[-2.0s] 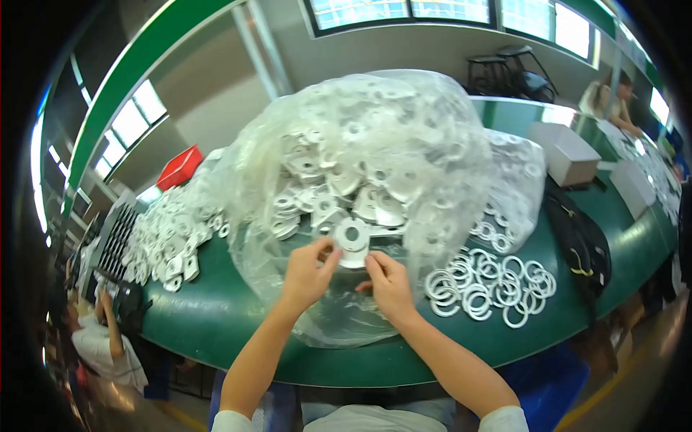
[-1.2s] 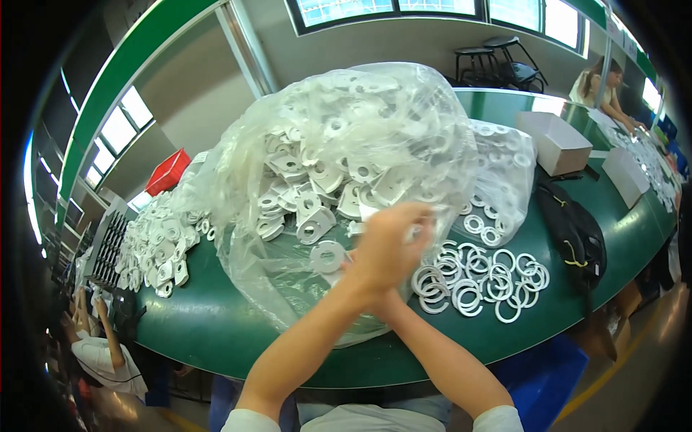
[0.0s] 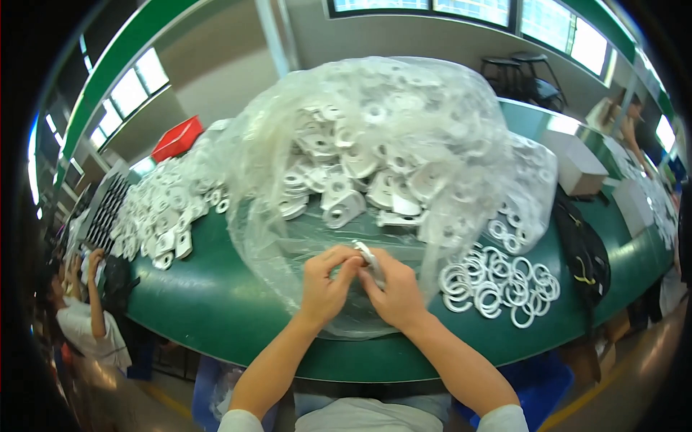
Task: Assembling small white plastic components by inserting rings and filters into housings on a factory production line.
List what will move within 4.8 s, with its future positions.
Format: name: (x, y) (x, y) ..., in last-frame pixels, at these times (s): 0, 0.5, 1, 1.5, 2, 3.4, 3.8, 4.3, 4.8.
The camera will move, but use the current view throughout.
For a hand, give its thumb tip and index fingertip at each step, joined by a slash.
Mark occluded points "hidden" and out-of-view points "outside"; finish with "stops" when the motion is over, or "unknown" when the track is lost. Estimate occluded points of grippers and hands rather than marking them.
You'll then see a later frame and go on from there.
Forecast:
white plastic housing: (367, 260) (371, 259) (359, 258) (375, 260) (381, 259) (378, 264) (379, 265) (382, 264) (375, 269)
small white plastic washer: (364, 252) (374, 253) (361, 253) (374, 250) (380, 249) (375, 253) (376, 254) (379, 252) (374, 258)
white plastic C-ring: hidden hidden hidden (330, 274) (344, 231) (373, 250) (375, 251) (379, 250) (374, 256)
left hand: (357, 256)/(360, 257) (446, 270)/(449, 262) (444, 256)/(444, 249) (324, 292)/(328, 271) (334, 250)/(337, 242) (356, 279)/(373, 263) (357, 279)/(378, 265) (368, 278)/(381, 264) (358, 251)/(362, 245)
right hand: (363, 272)/(362, 249) (382, 263)/(372, 252) (364, 263)/(361, 247) (374, 255)/(367, 248) (382, 251)/(373, 248) (391, 241)/(369, 248) (391, 243)/(371, 248) (386, 249)/(374, 253) (382, 254)/(368, 252)

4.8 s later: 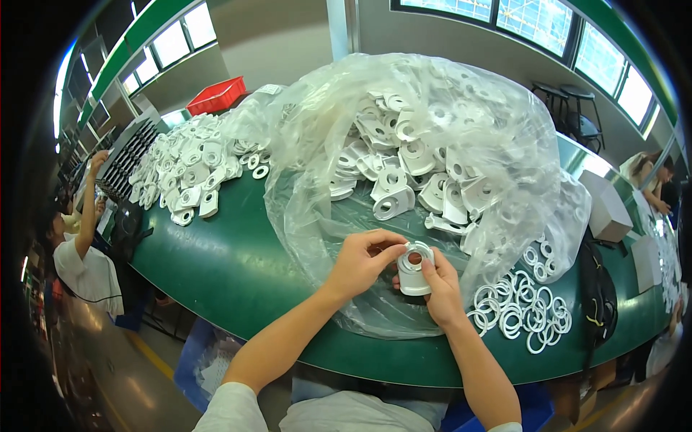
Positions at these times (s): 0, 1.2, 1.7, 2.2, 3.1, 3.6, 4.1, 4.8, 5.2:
white plastic housing: (414, 269) (412, 279) (409, 276) (232, 192) hidden hidden hidden hidden hidden
small white plastic washer: (415, 258) hidden (408, 266) (223, 188) hidden hidden hidden hidden hidden
white plastic housing: (394, 203) (394, 203) (394, 203) (394, 203) (405, 266) (403, 245) (412, 249) (402, 233) (397, 255)
small white plastic washer: hidden hidden hidden hidden hidden hidden (414, 236) (401, 240) (395, 242)
left hand: (401, 248)/(406, 242) (405, 260)/(411, 256) (406, 274)/(411, 250) (212, 189)/(214, 189) (457, 231)/(465, 218) (519, 252)/(520, 252) (398, 244)/(405, 239) (429, 276)/(447, 268) (475, 314)/(476, 311)
right hand: (425, 256)/(409, 251) (419, 261)/(405, 264) (434, 251)/(409, 263) (425, 254)/(407, 259) (385, 274)/(390, 253) (408, 249)/(401, 246) (415, 252)/(404, 248) (409, 253)/(402, 250) (401, 254)/(396, 252)

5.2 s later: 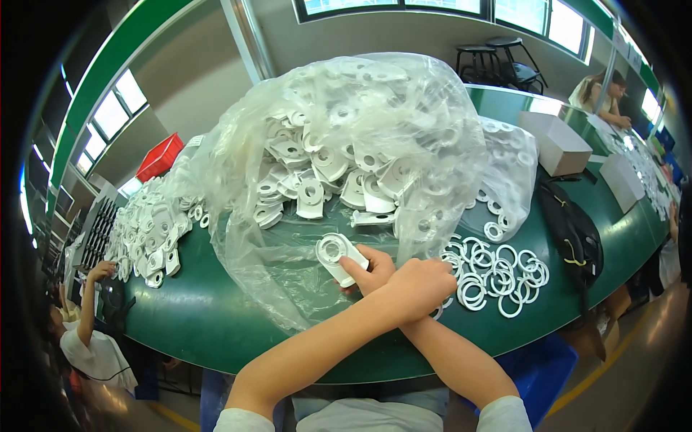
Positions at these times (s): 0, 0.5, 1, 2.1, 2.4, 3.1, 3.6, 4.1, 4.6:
white plastic housing: (341, 259) (343, 257) (343, 254) (335, 258) (336, 258) (344, 255) (339, 253) (339, 268) (339, 277)
small white plastic washer: (332, 248) (335, 248) (344, 245) (334, 248) (333, 248) (342, 245) (341, 242) (347, 258) (349, 266)
white plastic C-ring: hidden (295, 228) (291, 225) (327, 248) (329, 248) (341, 246) (341, 241) (347, 256) (348, 263)
left hand: (436, 296)/(437, 292) (287, 232)/(284, 223) (282, 235)/(291, 230) (330, 270)/(335, 258) (331, 273)/(336, 259) (331, 278)/(349, 263) (328, 264)/(339, 251) (333, 265)/(332, 250) (335, 264)/(338, 257)
right hand: (340, 258)/(337, 257) (347, 258)/(339, 258) (357, 255)/(346, 255) (350, 266)/(341, 259) (350, 268)/(340, 259) (355, 264)/(345, 256) (356, 262)/(345, 254) (364, 252)/(357, 249) (357, 256)/(349, 260)

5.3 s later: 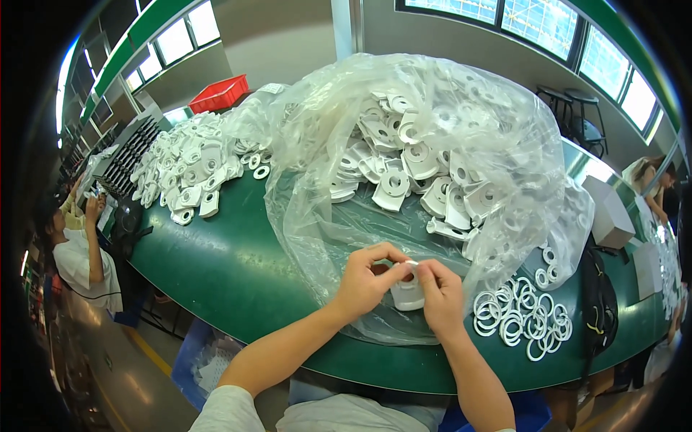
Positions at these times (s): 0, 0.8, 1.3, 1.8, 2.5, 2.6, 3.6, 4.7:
white plastic housing: (408, 288) (412, 280) (409, 286) (413, 271) (413, 279) (413, 279) (414, 270) (200, 158)
small white plastic washer: (412, 271) (410, 271) (413, 265) (416, 260) hidden hidden (420, 260) hidden
left hand: (407, 269)/(410, 264) (400, 264)/(408, 256) (404, 272)/(406, 265) (405, 266)/(408, 255) (408, 270)/(416, 259) (408, 270)/(415, 259) (404, 265)/(409, 248) (196, 147)/(192, 140)
right hand: (418, 269)/(409, 269) (422, 267)/(414, 265) (416, 276)/(412, 271) (429, 264)/(420, 255) (424, 265)/(422, 259) (425, 266)/(423, 259) (414, 277)/(417, 252) (420, 281)/(412, 291)

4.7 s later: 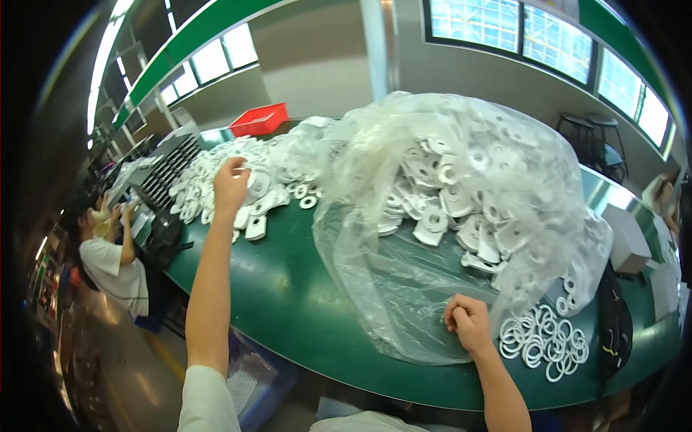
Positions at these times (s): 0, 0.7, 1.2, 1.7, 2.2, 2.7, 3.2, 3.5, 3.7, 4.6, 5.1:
white plastic housing: (431, 225) (453, 283) (446, 289) (448, 287) (454, 296) (435, 296) (450, 294) (452, 296) (456, 298) stops
small white plastic washer: hidden hidden hidden (465, 272) (458, 286) (438, 286) (453, 284) (455, 286) (458, 287) stops
white plastic C-ring: hidden hidden hidden hidden hidden hidden (451, 262) (435, 262) (457, 285) stops
left hand: (249, 170)/(245, 163) (443, 278)/(448, 266) (548, 304)/(554, 305) (450, 285)/(469, 273) (427, 307)/(455, 293) (510, 331)/(511, 327) (443, 265)/(442, 258) (425, 271)/(426, 264) (440, 298)/(452, 290) (440, 316)/(458, 302) (443, 308)/(455, 291)
right hand: (455, 309)/(448, 318) (464, 278)/(459, 274) (454, 283)/(449, 277) (447, 292)/(450, 271) (456, 290)/(452, 279) (438, 292)/(439, 280) (460, 286)/(450, 278) (465, 285)/(450, 281) (470, 283)/(450, 282) (467, 288)/(454, 289) (474, 284)/(456, 291)

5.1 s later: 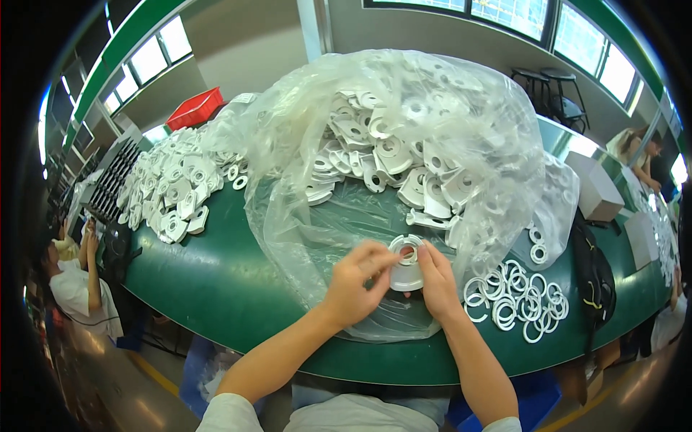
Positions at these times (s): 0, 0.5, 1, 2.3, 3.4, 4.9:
white plastic housing: (407, 264) (404, 269) (398, 274) (398, 281) (233, 213) hidden
small white plastic washer: (408, 253) (404, 258) hidden (394, 273) hidden hidden
white plastic C-ring: (407, 249) (404, 255) (399, 259) (395, 270) hidden hidden
white plastic housing: (427, 220) (427, 220) (427, 220) (427, 220) (427, 220) (398, 249)
left hand: (389, 275)/(398, 255) (387, 258)/(391, 249) (392, 264)/(396, 254) (387, 264)/(392, 255) (218, 207)/(222, 193) (456, 298)/(461, 289)
right hand: (422, 244)/(403, 254) (418, 251)/(399, 259) (403, 263)/(394, 266) (406, 266)/(399, 271) (410, 264)/(399, 267) (392, 260)/(396, 237)

